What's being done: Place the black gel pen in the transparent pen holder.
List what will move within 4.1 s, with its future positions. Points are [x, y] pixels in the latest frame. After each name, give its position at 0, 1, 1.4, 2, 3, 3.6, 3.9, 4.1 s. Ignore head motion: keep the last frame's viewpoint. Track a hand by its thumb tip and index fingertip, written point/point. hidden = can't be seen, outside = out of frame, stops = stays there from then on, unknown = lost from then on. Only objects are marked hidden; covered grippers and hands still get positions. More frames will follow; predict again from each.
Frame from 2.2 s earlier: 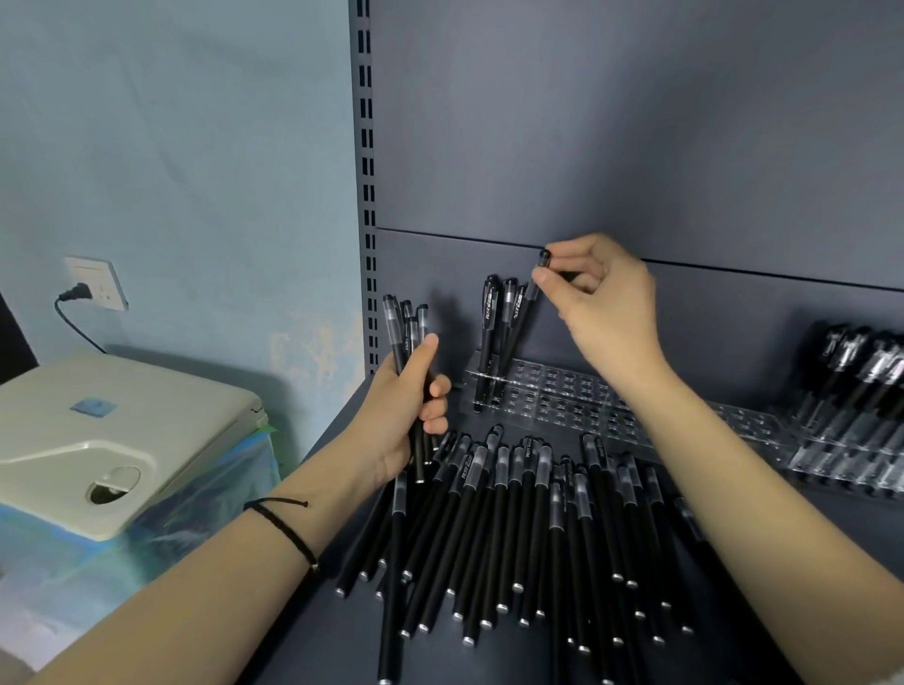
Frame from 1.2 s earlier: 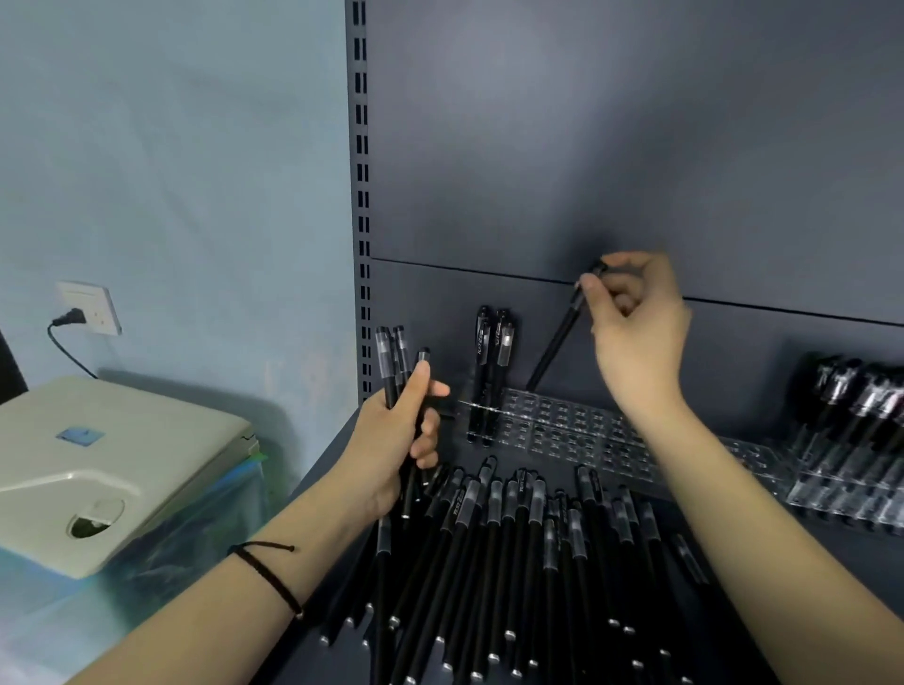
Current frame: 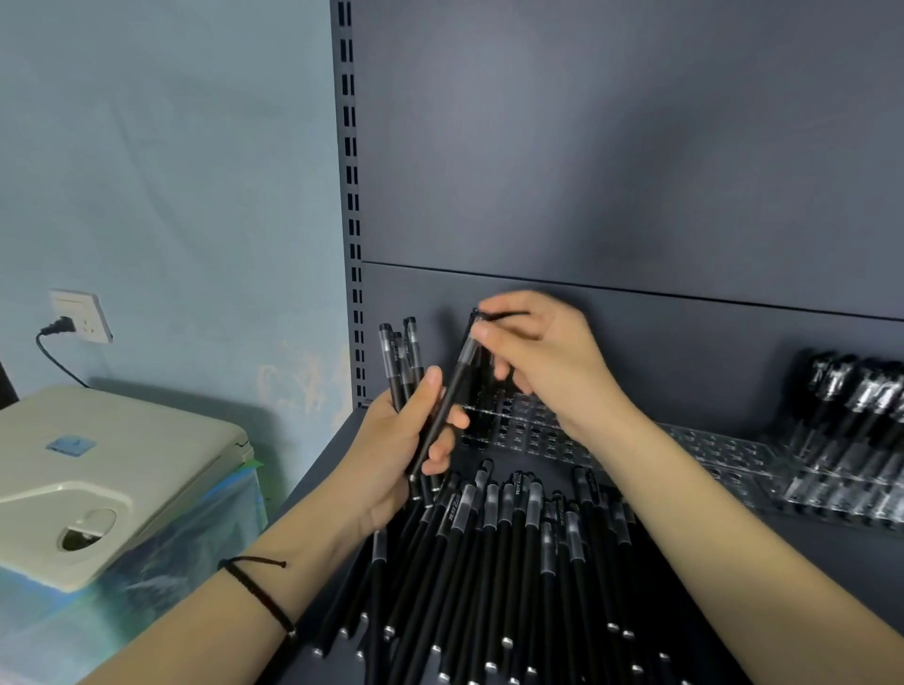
small bunch of black gel pens: [403, 388] [407, 412] [418, 411] [418, 430] hidden hidden hidden hidden
black gel pen: [445, 395] [511, 375] hidden hidden hidden hidden hidden hidden
black gel pen: hidden [434, 411] [468, 380] [524, 346] [506, 386] stops
black gel pen: hidden hidden hidden hidden [474, 385] [552, 337] [535, 356] [527, 377]
left hand: [440, 366]/[456, 401] [441, 377]/[448, 387] [448, 379]/[461, 404] [443, 388]/[429, 406] [457, 385]/[457, 406] [434, 381]/[457, 394] [436, 378]/[462, 388] [433, 391]/[450, 401]
right hand: [479, 327]/[481, 311] [517, 312]/[513, 310] [491, 321]/[487, 323] [541, 293]/[543, 291] [505, 322]/[500, 320] [568, 285]/[564, 273] [544, 306]/[538, 293] [532, 333]/[533, 315]

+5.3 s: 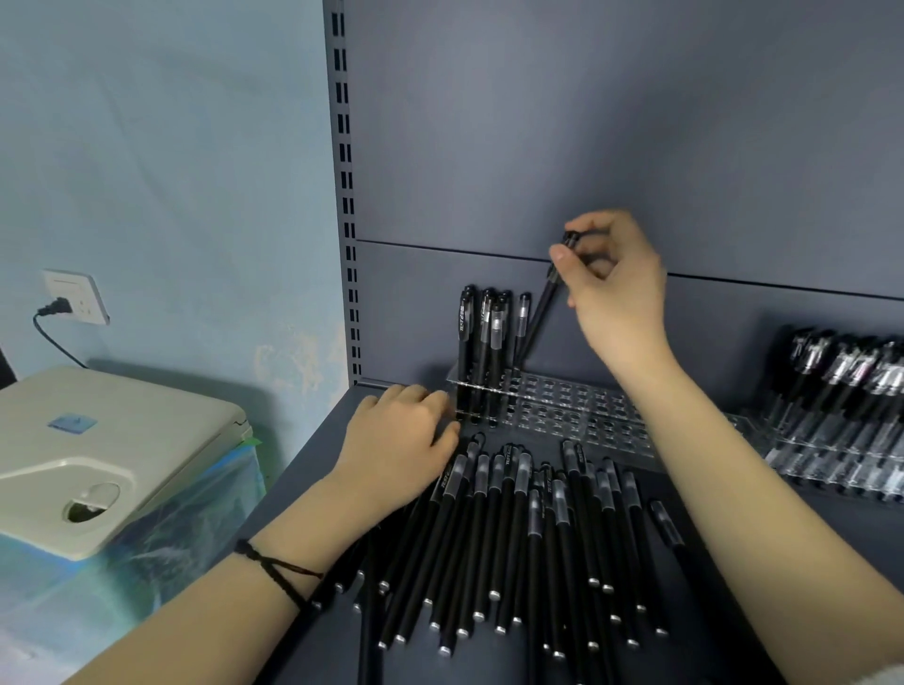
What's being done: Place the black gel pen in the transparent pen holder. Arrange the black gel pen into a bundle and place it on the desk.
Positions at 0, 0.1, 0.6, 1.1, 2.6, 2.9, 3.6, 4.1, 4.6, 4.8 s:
black gel pen: [544, 302] [546, 307] [540, 317] [530, 321] hidden hidden hidden hidden hidden hidden
large bundle of black gel pens: hidden hidden hidden hidden [811, 584] [769, 505] [596, 447] [590, 460] [601, 477] [601, 480]
black gel pen: hidden hidden hidden hidden outside outside outside [671, 648] [743, 567] [748, 551]
black gel pen: hidden hidden hidden hidden [753, 636] [753, 636] [753, 636] [759, 601] [721, 547] [734, 493]
left hand: [454, 414]/[446, 410] [449, 411]/[437, 401] [444, 420]/[424, 420] [445, 417]/[429, 415] [721, 518]/[677, 481] [742, 466]/[704, 505] [580, 375]/[615, 412] [586, 381]/[615, 417] [630, 399]/[645, 431] [625, 415]/[660, 443]
right hand: [556, 244]/[571, 229] [553, 251]/[565, 235] [546, 265]/[559, 252] [536, 267]/[549, 255] [761, 583]/[798, 577] [748, 500]/[766, 522] [687, 668]/[749, 625] [676, 575]/[720, 548] [685, 557]/[682, 515] [680, 471]/[681, 463]

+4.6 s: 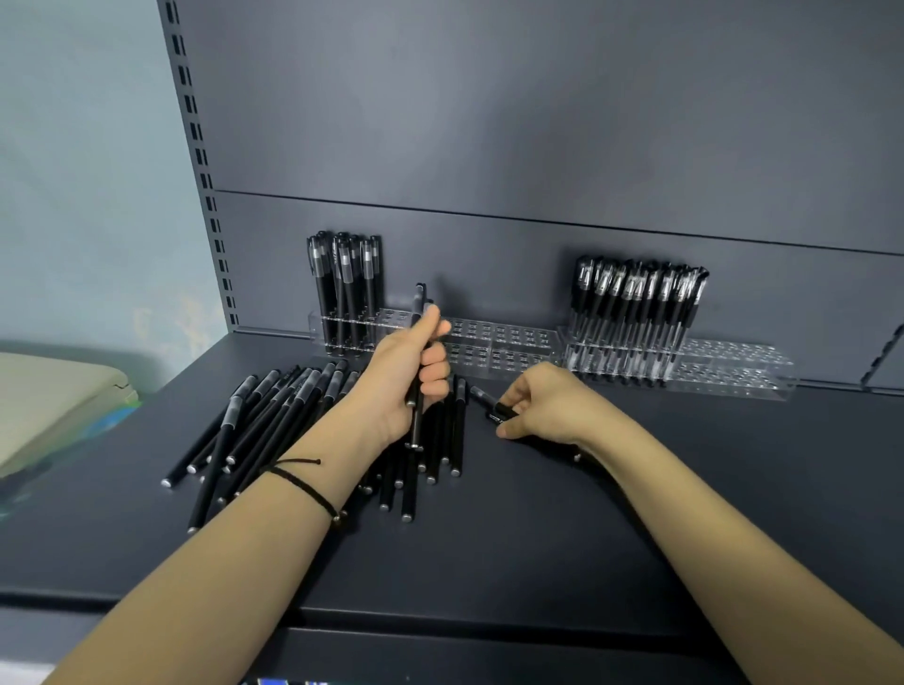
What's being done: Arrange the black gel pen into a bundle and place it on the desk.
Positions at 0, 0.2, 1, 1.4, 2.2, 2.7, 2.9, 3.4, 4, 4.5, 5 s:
large bundle of black gel pens: [418, 370] [421, 374] [436, 363] [377, 337] [401, 353] [428, 360] [435, 367] [424, 367] [439, 373] [409, 340] [366, 329]
black gel pen: [534, 432] [522, 411] hidden hidden hidden hidden hidden hidden hidden hidden hidden
black gel pen: [520, 421] [517, 373] hidden hidden hidden hidden hidden hidden hidden hidden hidden
few black gel pens: hidden hidden hidden [442, 419] [519, 413] [472, 375] [480, 382] [476, 381] hidden hidden hidden
left hand: [439, 308]/[449, 330] [440, 322]/[464, 340] [461, 317]/[471, 346] [379, 288]/[394, 298] [423, 307]/[427, 325] [447, 321]/[464, 340] [461, 328]/[470, 342] [452, 329]/[463, 326] [460, 335]/[464, 327] [426, 292]/[442, 294] [388, 278]/[376, 307]
right hand: [493, 430]/[499, 406] [483, 363]/[483, 357] [462, 316]/[458, 325] [414, 417]/[458, 397] [482, 404]/[520, 392] [449, 372]/[455, 382] [441, 380]/[459, 389] [451, 370]/[457, 394] [440, 397]/[457, 418] [431, 397]/[430, 419] [431, 396]/[476, 413]

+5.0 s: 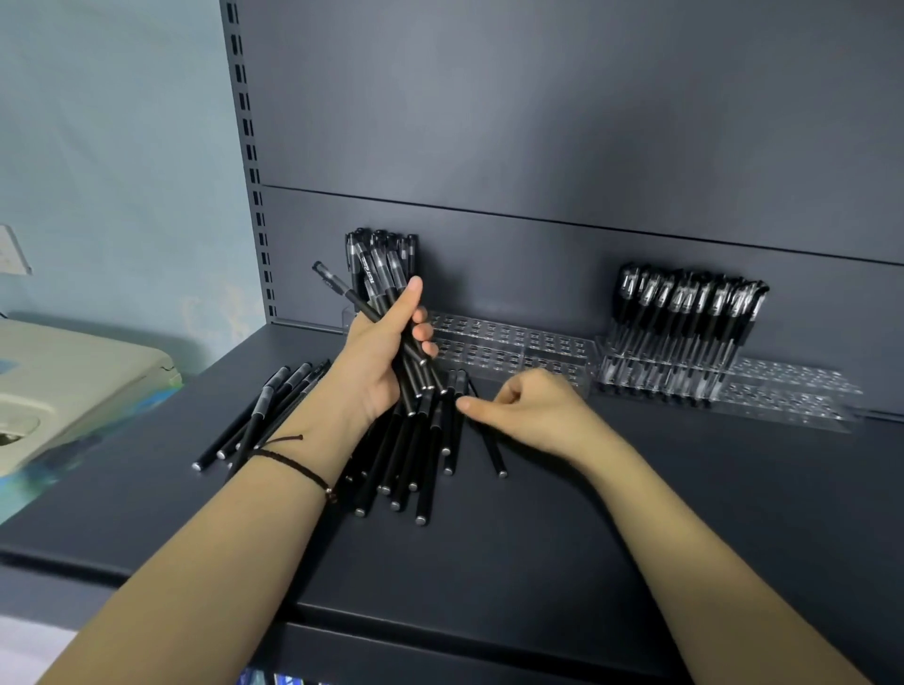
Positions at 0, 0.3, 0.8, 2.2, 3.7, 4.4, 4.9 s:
large bundle of black gel pens: [397, 328] [405, 336] [426, 347] [466, 362] [390, 333] [381, 329] [388, 335]
few black gel pens: hidden [468, 425] [522, 437] [507, 379] hidden hidden hidden
few black gel pens: hidden hidden hidden hidden hidden [436, 441] [511, 437]
left hand: [423, 277]/[408, 306] [416, 265]/[422, 310] [447, 303]/[447, 317] [491, 332]/[498, 346] [422, 279]/[409, 293] [404, 274]/[395, 285] [414, 284]/[403, 293]
right hand: [458, 401]/[504, 421] [433, 425]/[474, 400] [500, 425]/[513, 409] [490, 362]/[498, 382] [428, 418]/[498, 433] [405, 428]/[475, 430] [483, 431]/[500, 420]

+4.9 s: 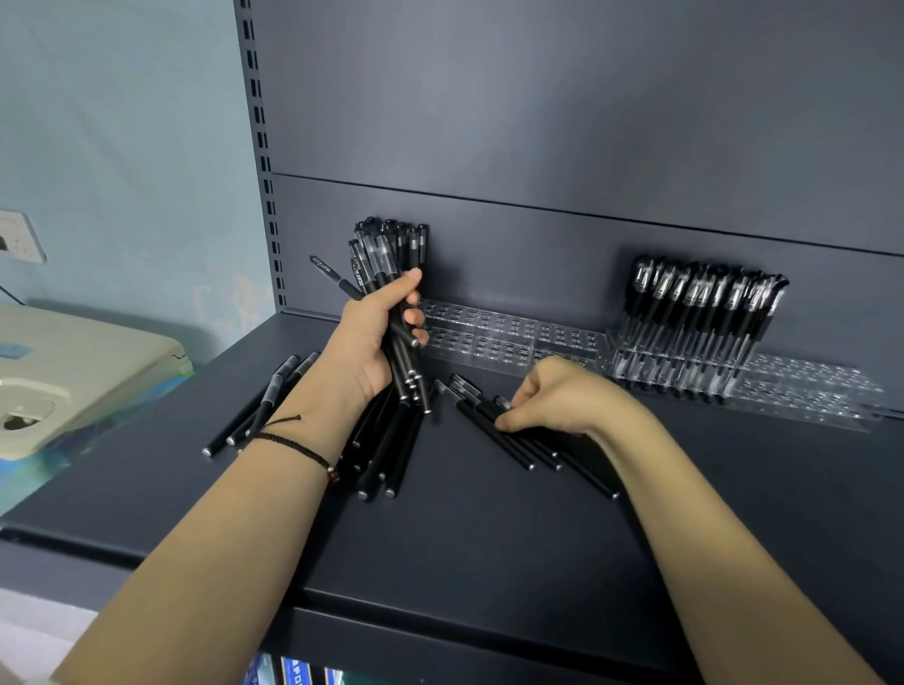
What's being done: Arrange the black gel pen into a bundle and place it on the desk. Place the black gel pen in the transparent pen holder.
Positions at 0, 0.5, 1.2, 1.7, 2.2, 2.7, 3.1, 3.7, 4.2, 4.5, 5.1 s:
large bundle of black gel pens: [397, 325] [403, 332] [409, 339] [458, 356] [454, 357] [485, 366] [508, 360] [521, 376] [521, 383] [527, 381] [384, 298]
few black gel pens: [520, 429] [520, 437] [529, 386] [500, 392] hidden hidden hidden hidden hidden hidden hidden
left hand: [424, 274]/[413, 283] [440, 285]/[429, 293] [444, 294]/[438, 302] [487, 313]/[507, 324] [493, 323]/[503, 328] [533, 375]/[547, 357] [549, 375]/[554, 355] [565, 402]/[571, 375] [561, 405]/[558, 385] [566, 401]/[567, 388] [428, 284]/[437, 280]
right hand: [491, 423]/[509, 412] [485, 428]/[513, 418] [503, 370]/[522, 376] [479, 355]/[473, 368] [510, 317]/[503, 316] [505, 312]/[505, 329] [473, 285]/[492, 197] [487, 291]/[524, 264] [515, 248]/[468, 293] [543, 233]/[481, 263] [421, 260]/[418, 276]

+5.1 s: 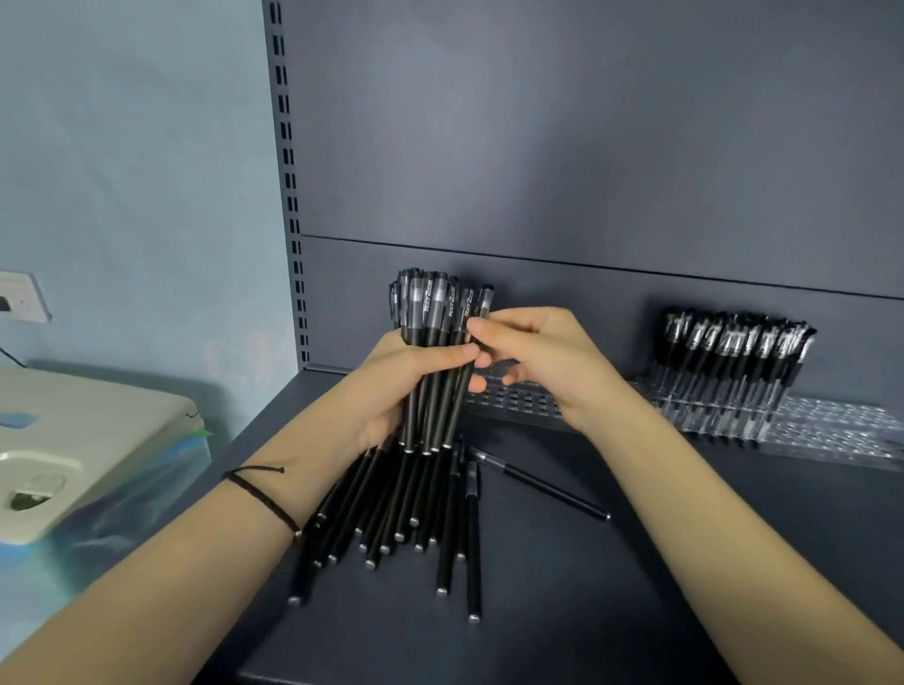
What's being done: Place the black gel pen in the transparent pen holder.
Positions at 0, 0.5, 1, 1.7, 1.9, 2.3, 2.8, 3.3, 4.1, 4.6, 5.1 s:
large bundle of black gel pens: [434, 364] [369, 355] [360, 358] [373, 354] [374, 357] [372, 361] [374, 361] [372, 361] [379, 362] [375, 362] [371, 362]
black gel pen: [468, 367] [472, 276] [445, 318] hidden hidden hidden hidden hidden hidden hidden hidden
black gel pen: hidden hidden hidden [402, 355] [435, 301] [476, 299] [451, 331] hidden hidden hidden hidden
black gel pen: hidden hidden hidden hidden hidden hidden hidden [454, 284] [451, 334] hidden hidden
black gel pen: hidden hidden hidden hidden hidden hidden hidden hidden [407, 366] [478, 292] [476, 305]
left hand: [478, 349]/[486, 345] [406, 339]/[415, 337] [390, 338]/[401, 333] [414, 337]/[420, 327] [412, 336]/[420, 330] [403, 342]/[411, 347] [411, 337]/[416, 343] [409, 334]/[417, 337] [415, 336]/[426, 342] [407, 328]/[419, 334] [408, 329]/[412, 349]
right hand: [470, 325]/[466, 341] [482, 253]/[506, 215] [448, 294]/[450, 251] [413, 302]/[420, 290] [468, 260]/[476, 241] [500, 263]/[508, 246] [473, 249]/[468, 276] [488, 244]/[496, 220] [452, 258]/[453, 274] [514, 237]/[509, 231] [493, 251]/[488, 243]

